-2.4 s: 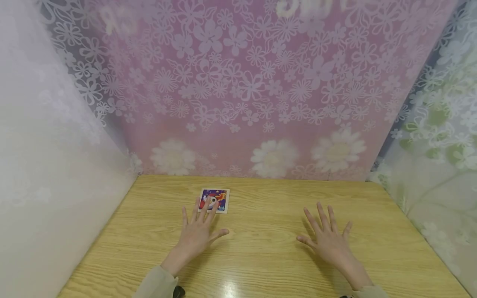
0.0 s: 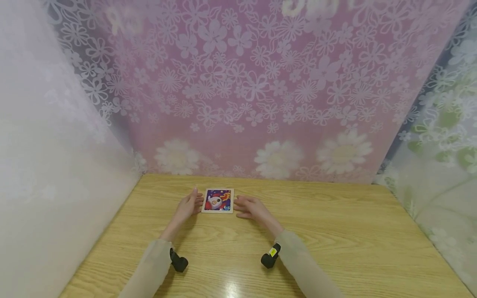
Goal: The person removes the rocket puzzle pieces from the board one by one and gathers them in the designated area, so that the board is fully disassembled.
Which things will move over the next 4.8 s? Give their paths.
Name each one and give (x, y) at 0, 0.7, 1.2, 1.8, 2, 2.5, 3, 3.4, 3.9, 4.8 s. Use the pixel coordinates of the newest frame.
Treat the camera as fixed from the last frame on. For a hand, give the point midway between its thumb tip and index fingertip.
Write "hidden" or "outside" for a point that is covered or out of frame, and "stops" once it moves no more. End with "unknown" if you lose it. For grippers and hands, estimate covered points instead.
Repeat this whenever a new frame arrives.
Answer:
square wooden rocket puzzle board: (218, 200) (221, 203) (226, 205) (231, 207) (234, 207) (238, 209) (244, 211) (250, 213) (252, 214) (259, 216)
purple and orange corner puzzle piece: (227, 194) (230, 196) (235, 198) (240, 199) (243, 201) (248, 202) (254, 204) (259, 206) (261, 206) (268, 209)
purple and red edge puzzle piece: (219, 194) (223, 196) (227, 197) (232, 199) (234, 200) (239, 201) (245, 203) (251, 205) (253, 205) (260, 207)
left hand: (205, 190) (206, 192) (210, 194) (215, 196) (217, 197) (223, 198) (228, 200) (233, 201) (237, 202) (243, 205)
right hand: (243, 197) (247, 199) (252, 200) (257, 202) (260, 204) (264, 206) (271, 209) (276, 211) (279, 211) (285, 214)

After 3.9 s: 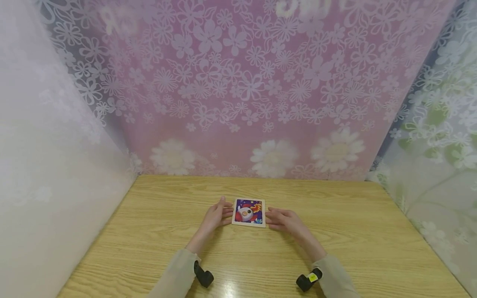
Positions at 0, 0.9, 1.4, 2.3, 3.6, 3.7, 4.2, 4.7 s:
square wooden rocket puzzle board: (249, 212) (255, 214) (260, 216) (261, 223) (261, 230) stops
purple and orange corner puzzle piece: (258, 204) (264, 207) (269, 208) (269, 215) (270, 221) stops
purple and red edge puzzle piece: (250, 204) (256, 206) (260, 208) (260, 214) (260, 220) stops
left hand: (233, 201) (240, 203) (244, 205) (245, 213) (244, 219) (244, 219) (244, 221) (250, 217)
right hand: (275, 209) (281, 212) (286, 213) (288, 219) (289, 226) (289, 227) (289, 228) (289, 218)

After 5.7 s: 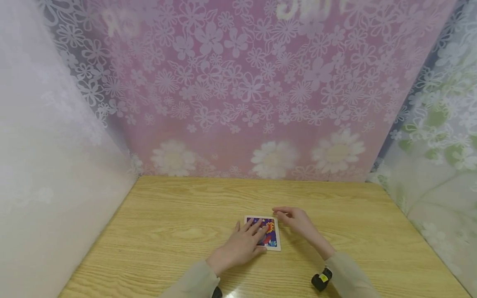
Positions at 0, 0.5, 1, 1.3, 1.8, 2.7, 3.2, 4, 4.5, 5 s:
right hand: (279, 211) (276, 213) (277, 214) (277, 219) (278, 219) (274, 219) (273, 219) (272, 218) (274, 217) (277, 219)

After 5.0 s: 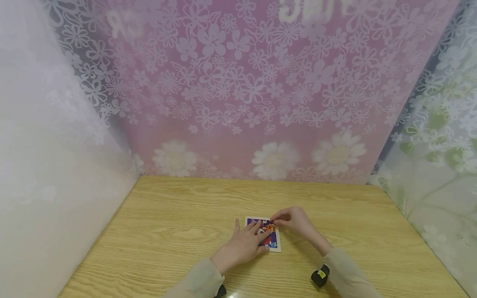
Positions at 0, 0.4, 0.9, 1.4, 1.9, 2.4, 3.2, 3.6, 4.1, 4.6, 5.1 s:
purple and orange corner puzzle piece: (271, 223) (270, 222) (278, 214) (295, 213) (317, 215) (331, 216) (343, 218) stops
right hand: (277, 220) (278, 218) (285, 208) (302, 208) (324, 210) (338, 214) (350, 217) (351, 217) (352, 212) (347, 206) (330, 202)

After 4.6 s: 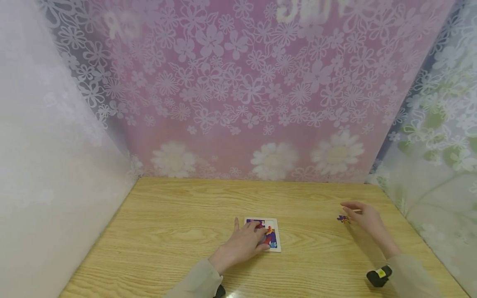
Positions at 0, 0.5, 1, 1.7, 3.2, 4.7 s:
right hand: (346, 206) (329, 202) (308, 202) (281, 209) (267, 222) (265, 220)

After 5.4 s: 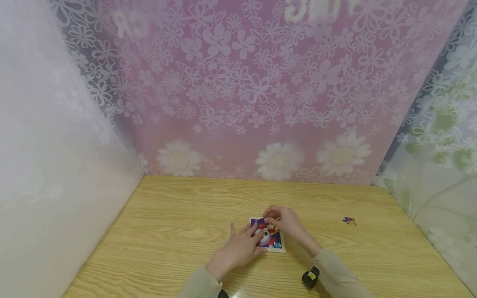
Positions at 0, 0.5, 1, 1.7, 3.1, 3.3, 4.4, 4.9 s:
purple and red edge puzzle piece: (263, 223) (270, 214) (278, 213) (300, 211) (329, 216) (328, 217) (328, 218) hidden
right hand: (270, 217) (276, 208) (283, 207) (307, 205) (333, 216) (333, 216) (331, 207) (315, 208)

